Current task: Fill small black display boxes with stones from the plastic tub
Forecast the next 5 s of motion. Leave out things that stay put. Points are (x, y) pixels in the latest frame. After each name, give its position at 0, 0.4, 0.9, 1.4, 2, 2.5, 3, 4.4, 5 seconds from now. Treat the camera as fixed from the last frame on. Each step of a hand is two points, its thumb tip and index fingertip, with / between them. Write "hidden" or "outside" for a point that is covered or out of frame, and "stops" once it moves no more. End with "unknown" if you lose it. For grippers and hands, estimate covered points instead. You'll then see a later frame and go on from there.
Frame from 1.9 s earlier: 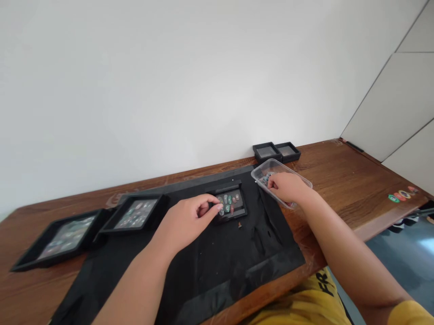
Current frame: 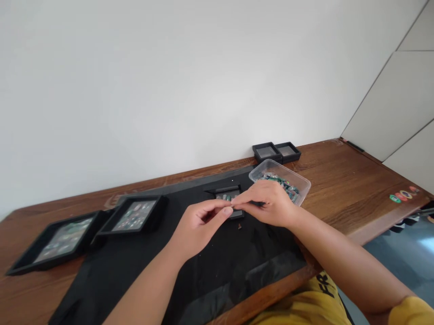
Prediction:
left hand: (232, 207)/(234, 208) (234, 208)/(234, 207) (230, 205)/(228, 224) (236, 209)/(236, 206) (236, 205)/(232, 209) (219, 192)/(217, 202) (184, 179)/(179, 203) (188, 185)/(199, 202) (187, 188)/(200, 199)
right hand: (236, 204)/(230, 208) (236, 205)/(232, 211) (236, 205)/(228, 212) (236, 204)/(225, 210) (233, 208)/(223, 206) (229, 207)/(228, 198) (235, 215)/(233, 210) (267, 178)/(270, 183) (273, 186)/(266, 182)

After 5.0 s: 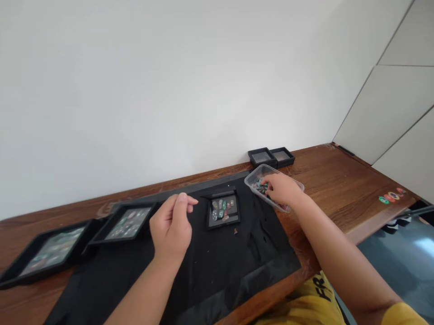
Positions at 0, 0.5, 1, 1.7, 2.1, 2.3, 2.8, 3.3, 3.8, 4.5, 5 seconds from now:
gray-green polished stone: hidden (246, 188) (222, 221) (227, 221) (230, 224) (231, 232) (234, 233) (236, 231) (228, 206) (224, 208) (230, 215)
left hand: (182, 194)/(195, 205) (209, 200)/(203, 183) (217, 221)/(210, 231) (222, 229)/(223, 230) (225, 227)/(224, 231) (226, 232)/(223, 237) (226, 235)/(230, 238) (230, 230)/(233, 234) (218, 205)/(223, 209) (218, 210)/(216, 211) (191, 203)/(192, 205)
right hand: (268, 190)/(261, 187) (249, 192)/(240, 185) (238, 217)/(225, 218) (241, 216)/(229, 218) (243, 217)/(235, 220) (243, 213)/(233, 214) (241, 210)/(231, 212) (242, 212)/(233, 209) (230, 205)/(229, 206) (224, 209)/(223, 209) (232, 219)/(229, 220)

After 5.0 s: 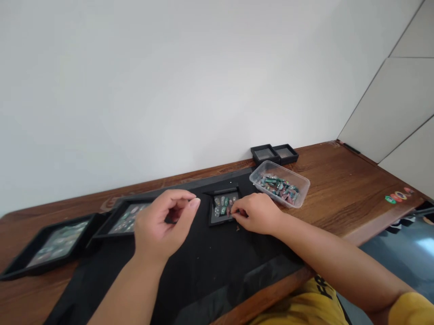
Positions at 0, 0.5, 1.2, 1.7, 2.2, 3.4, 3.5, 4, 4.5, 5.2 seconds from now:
left hand: (194, 198)/(195, 201) (186, 193)/(188, 191) (190, 191)/(190, 189) (191, 189)/(191, 190) (188, 186)/(186, 185) (225, 208)/(227, 205) (228, 207)/(231, 202) (224, 207)/(231, 207) (231, 211)/(231, 216) (229, 210)/(233, 205)
right hand: (235, 215)/(232, 216) (233, 211)/(230, 209) (236, 210)/(234, 207) (237, 208)/(234, 205) (248, 207)/(245, 202) (233, 197)/(232, 197) (232, 200)/(232, 197) (230, 213)/(231, 205) (232, 211)/(232, 207) (230, 211)/(227, 214)

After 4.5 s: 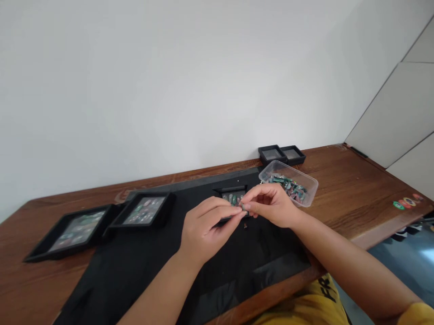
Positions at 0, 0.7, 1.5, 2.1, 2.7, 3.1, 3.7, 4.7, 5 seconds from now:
left hand: (240, 208)/(241, 213) (239, 207)/(243, 202) (240, 209)/(246, 204) (241, 208)/(244, 207) (242, 204)/(242, 207) (238, 206)/(240, 205) (238, 208)/(235, 215) (228, 198)/(229, 202) (215, 190)/(214, 204)
right hand: (243, 208)/(242, 204) (241, 208)/(236, 211) (243, 210)/(240, 217) (262, 170)/(243, 187) (256, 176)/(240, 190) (253, 181)/(238, 198) (249, 183)/(237, 205) (245, 195)/(242, 203) (250, 208)/(243, 205)

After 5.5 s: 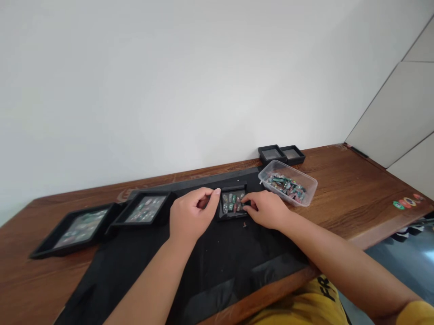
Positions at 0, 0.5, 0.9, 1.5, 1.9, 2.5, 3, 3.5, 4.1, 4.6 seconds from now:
gray-green polished stone: (239, 207) (241, 205) (260, 196) (270, 193) (243, 206) (241, 209) (239, 207) hidden hidden hidden
left hand: (217, 190)/(213, 204) (217, 190)/(214, 204) (217, 190)/(214, 203) (210, 188)/(209, 190) (212, 185)/(207, 179) (216, 187)/(215, 182) (213, 186)/(216, 182) (218, 189)/(218, 189) (226, 195)/(223, 187) (230, 220)/(226, 188)
right hand: (245, 208)/(241, 204) (244, 205)/(242, 200) (265, 201)/(256, 194) (272, 198)/(262, 192) (247, 206)/(245, 202) (244, 210)/(243, 206) (242, 209)/(243, 204) (239, 208)/(257, 207) (242, 218)/(246, 218) (246, 218)/(248, 218)

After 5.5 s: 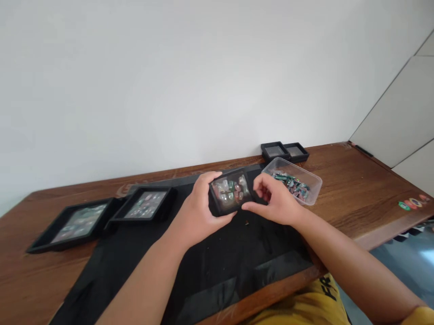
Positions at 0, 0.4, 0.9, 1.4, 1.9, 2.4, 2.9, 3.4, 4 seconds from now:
small black display box: (232, 191) (237, 192) (240, 185) (243, 190) (245, 190) (243, 191) (245, 192) (242, 189) (244, 193)
left hand: (232, 207)/(222, 175) (235, 209)/(223, 173) (242, 201)/(234, 183) (245, 208)/(239, 191) (244, 203)/(242, 190) (244, 202)/(241, 187) (243, 201)/(241, 187) (242, 198)/(237, 184) (244, 202)/(239, 187)
right hand: (243, 207)/(254, 195) (237, 209)/(243, 204) (243, 194)/(246, 195) (249, 194)/(249, 195) (248, 194)/(250, 193) (249, 195)/(247, 195) (251, 195)/(247, 196) (247, 193)/(245, 193) (250, 195)/(245, 194)

